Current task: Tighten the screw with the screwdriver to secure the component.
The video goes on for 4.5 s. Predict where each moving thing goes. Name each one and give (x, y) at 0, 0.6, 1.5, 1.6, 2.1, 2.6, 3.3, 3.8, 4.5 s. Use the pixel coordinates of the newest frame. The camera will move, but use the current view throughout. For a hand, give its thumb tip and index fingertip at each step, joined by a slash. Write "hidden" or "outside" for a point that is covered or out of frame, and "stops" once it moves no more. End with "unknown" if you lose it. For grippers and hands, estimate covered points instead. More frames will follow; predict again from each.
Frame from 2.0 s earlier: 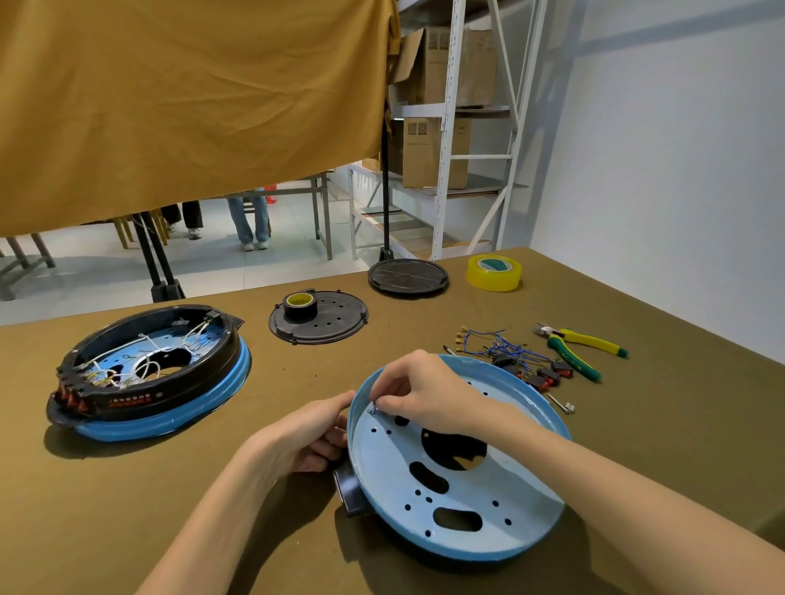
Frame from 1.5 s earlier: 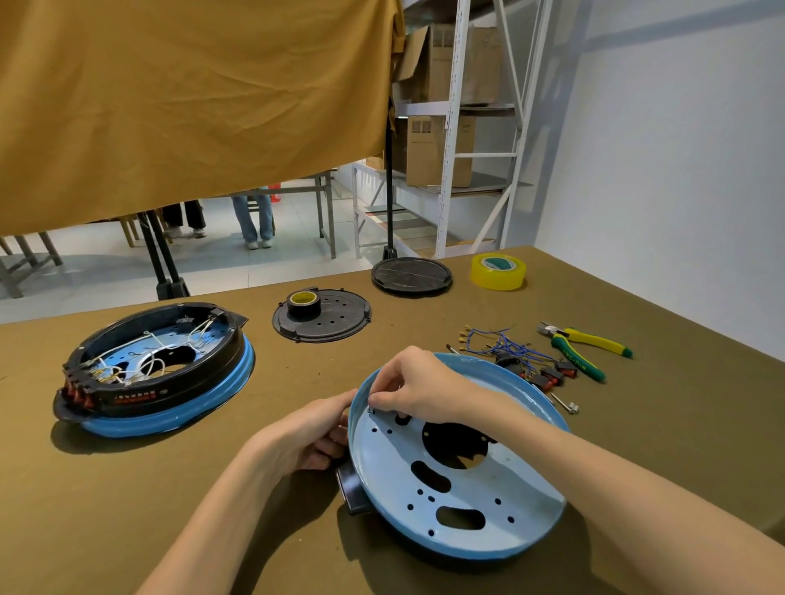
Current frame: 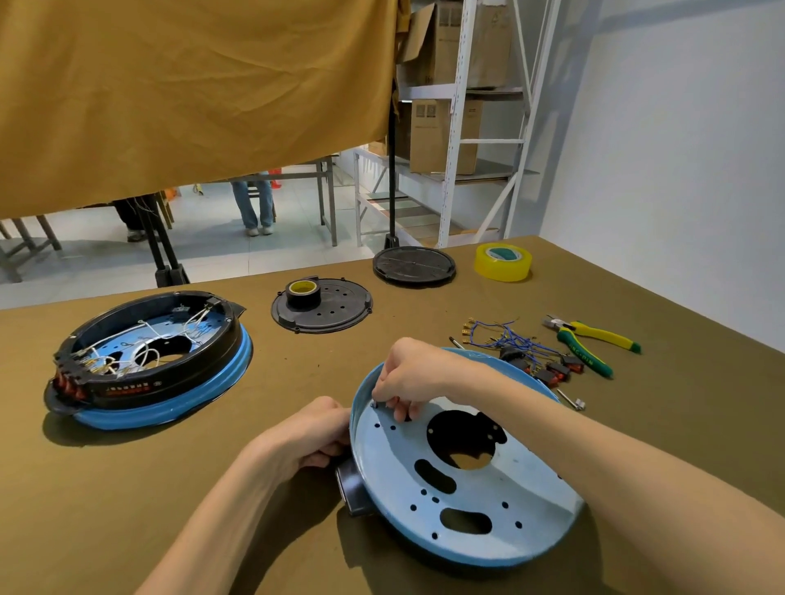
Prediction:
blue round base with black ring: (466, 459) (464, 460) (470, 457) (472, 456) (474, 461) (476, 459) (484, 462) (486, 479) (501, 482)
left hand: (363, 418)/(352, 432) (365, 418)/(356, 435) (364, 417)/(355, 432) (366, 416)/(358, 433) (370, 411)/(360, 434) (371, 413)/(358, 434) (373, 397)/(377, 435) (359, 428)/(372, 469) (361, 445)/(380, 465)
right hand: (380, 393)/(386, 402) (378, 393)/(383, 408) (373, 400)/(377, 404) (374, 399)/(375, 402) (382, 405)/(380, 412) (386, 399)/(379, 406) (381, 399)/(388, 402) (376, 421)/(374, 425) (390, 418)/(392, 421)

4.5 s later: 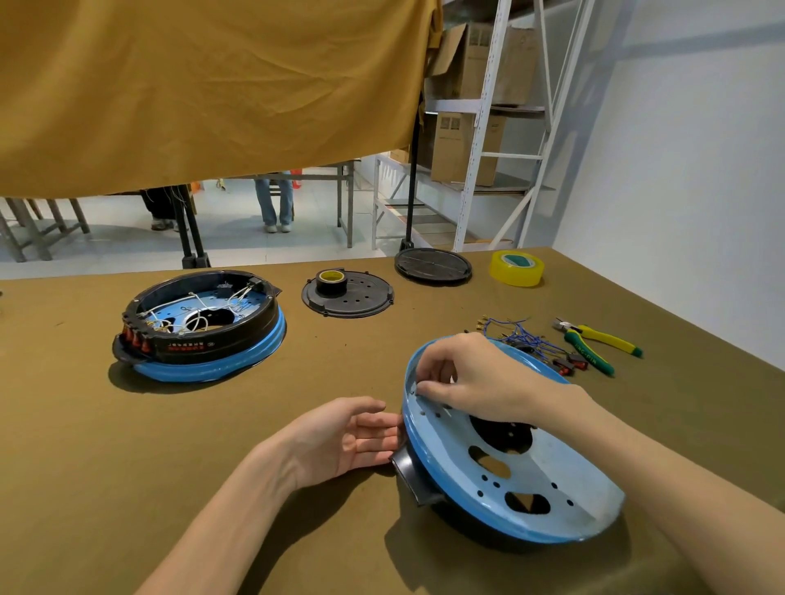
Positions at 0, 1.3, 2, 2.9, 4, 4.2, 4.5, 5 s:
blue round base with black ring: (509, 445) (507, 451) (502, 445) (433, 382) (444, 389) stops
gray and white screwdriver: hidden hidden hidden hidden (436, 300) (429, 308) (434, 307) (418, 309)
left hand: (388, 407)/(403, 426) (397, 416)/(405, 432) (401, 386)/(407, 432) (368, 359)/(356, 381) (376, 356)/(366, 416) (377, 361)/(368, 424) stops
right hand: (417, 382)/(418, 385) (407, 399)/(413, 402) (407, 395)/(412, 397) (519, 367)/(515, 374) (453, 245)/(450, 274) (443, 252)/(443, 284) (448, 246)/(448, 275) (422, 249)/(427, 278)

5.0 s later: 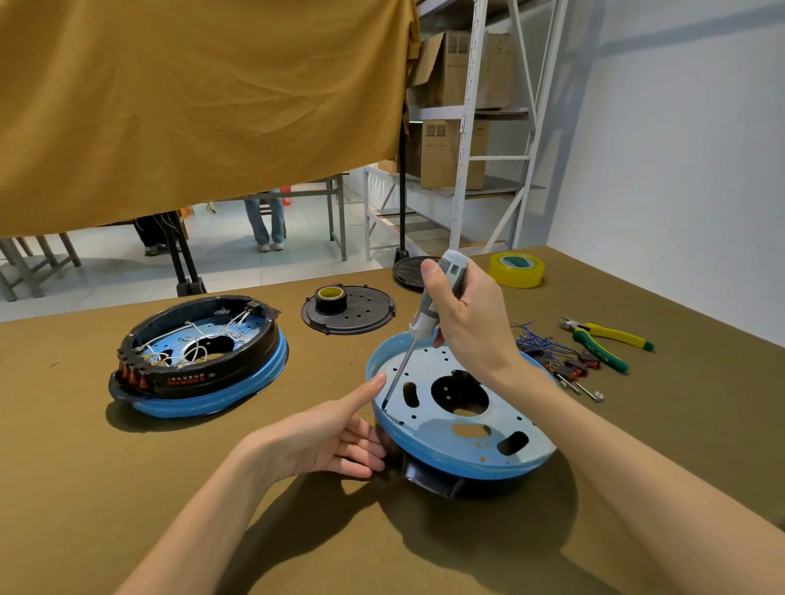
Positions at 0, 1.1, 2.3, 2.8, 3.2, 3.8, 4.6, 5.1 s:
blue round base with black ring: (461, 409) (460, 410) (477, 425) stops
gray and white screwdriver: (426, 324) (423, 322) (420, 354) (418, 359) (418, 370) (425, 365) (417, 363) (426, 363)
left hand: (389, 383)/(382, 448) (389, 384)/(383, 448) (393, 423)/(399, 484) (391, 416)/(399, 480) (397, 427)/(399, 482) stops
right hand: (424, 262)/(432, 290) (423, 261)/(431, 290) (386, 305)/(415, 295) (395, 330)/(401, 297) (383, 324)/(400, 299) (393, 332)/(408, 292) (385, 332)/(395, 289) (388, 311)/(402, 284)

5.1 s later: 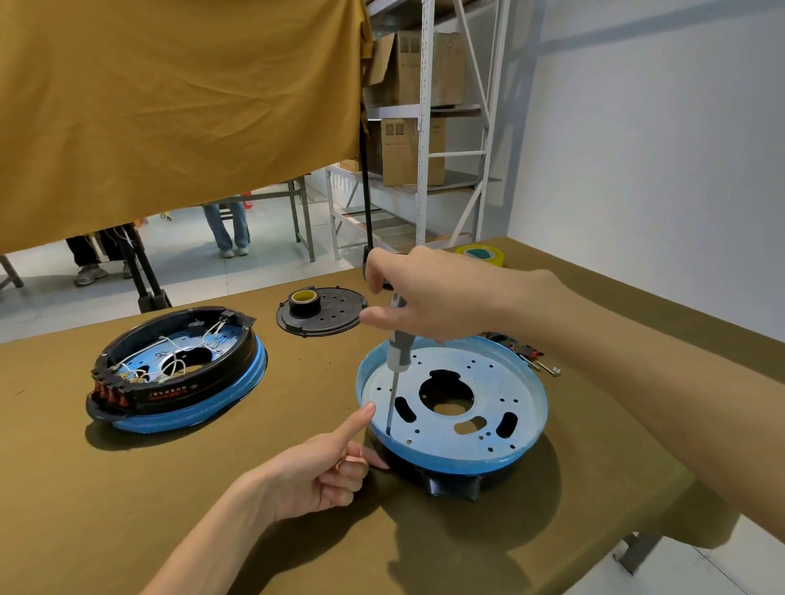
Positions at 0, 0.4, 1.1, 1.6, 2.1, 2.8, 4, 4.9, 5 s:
right hand: (363, 311)/(373, 286) (377, 335)/(363, 296) (354, 327)/(354, 301) (355, 311)/(372, 292) (358, 315)/(376, 292) (374, 338)/(367, 298) (352, 327)/(365, 295) (368, 337)/(369, 297) (365, 327)/(370, 299)

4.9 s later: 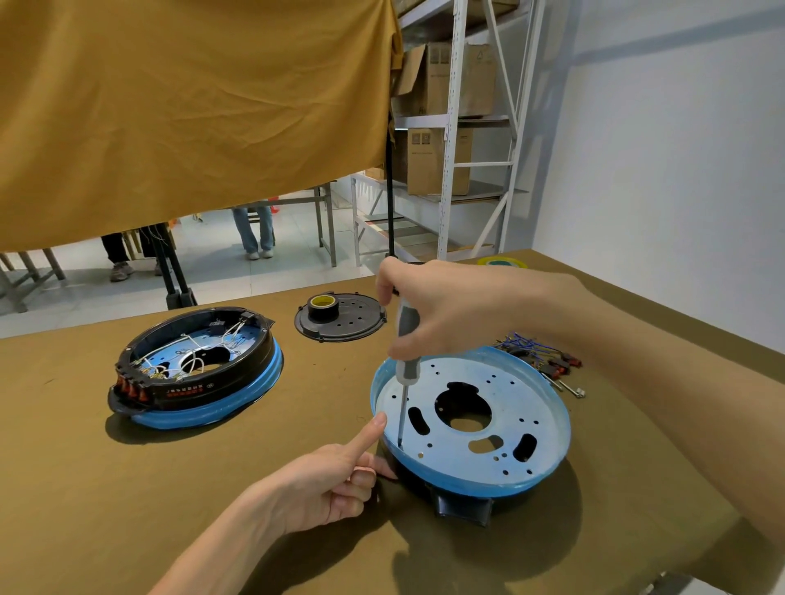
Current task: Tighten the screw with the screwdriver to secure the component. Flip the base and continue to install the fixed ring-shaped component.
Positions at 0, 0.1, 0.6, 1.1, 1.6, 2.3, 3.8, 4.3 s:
blue round base with black ring: (470, 424) (471, 424) (469, 423) (469, 423) (463, 417) (462, 416) (433, 395) (427, 391)
gray and white screwdriver: (408, 366) (408, 366) (407, 369) (407, 365) (400, 357) (395, 355) (541, 376) (536, 401)
left hand: (389, 423)/(394, 478) (388, 423)/(394, 477) (386, 420)/(393, 476) (387, 419)/(393, 477) (378, 403)/(385, 452) (376, 405)/(384, 453) (399, 421)/(383, 423) (394, 418)/(380, 421)
right hand: (383, 347)/(387, 306) (381, 336)/(388, 308) (379, 344)/(382, 309) (384, 344)/(389, 312) (374, 332)/(382, 309) (367, 328)/(380, 294) (540, 376)/(553, 377) (551, 376)/(554, 382)

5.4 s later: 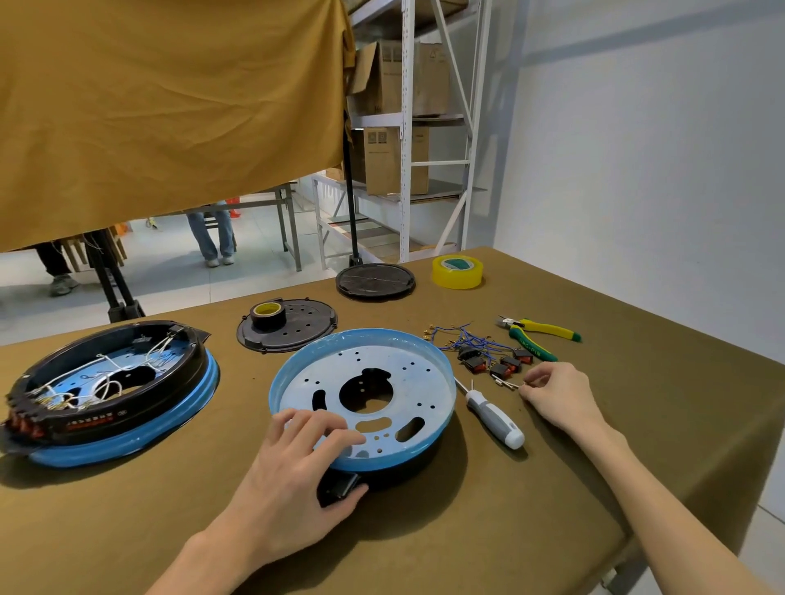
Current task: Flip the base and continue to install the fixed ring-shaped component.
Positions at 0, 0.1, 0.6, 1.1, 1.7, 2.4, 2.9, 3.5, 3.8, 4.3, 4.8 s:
blue round base with black ring: (363, 404) (364, 403) (363, 398) (348, 363) (373, 453) (359, 445) (354, 427) (354, 437) (359, 444) (350, 459) (356, 473)
small silver screw: (514, 386) (515, 386) hidden hidden hidden (457, 387) hidden hidden hidden hidden hidden
left hand: (364, 493)/(359, 444) (366, 489)/(368, 447) (378, 464)/(355, 441) (271, 307)/(287, 353) (275, 405)/(289, 436) (334, 497)/(340, 487) (382, 481)/(380, 456) (387, 512)/(371, 486) (419, 518)/(433, 437) (409, 514)/(420, 457) (426, 457)/(431, 486)
right hand: (519, 386)/(522, 382) (520, 385)/(519, 383) (485, 347)/(481, 356) (419, 319)/(421, 319) (397, 363)/(398, 367) (426, 373)/(426, 378) (409, 383)/(405, 385) (425, 347)/(414, 363) (408, 337)/(401, 355) (399, 338)/(396, 355) (386, 343)/(385, 361)

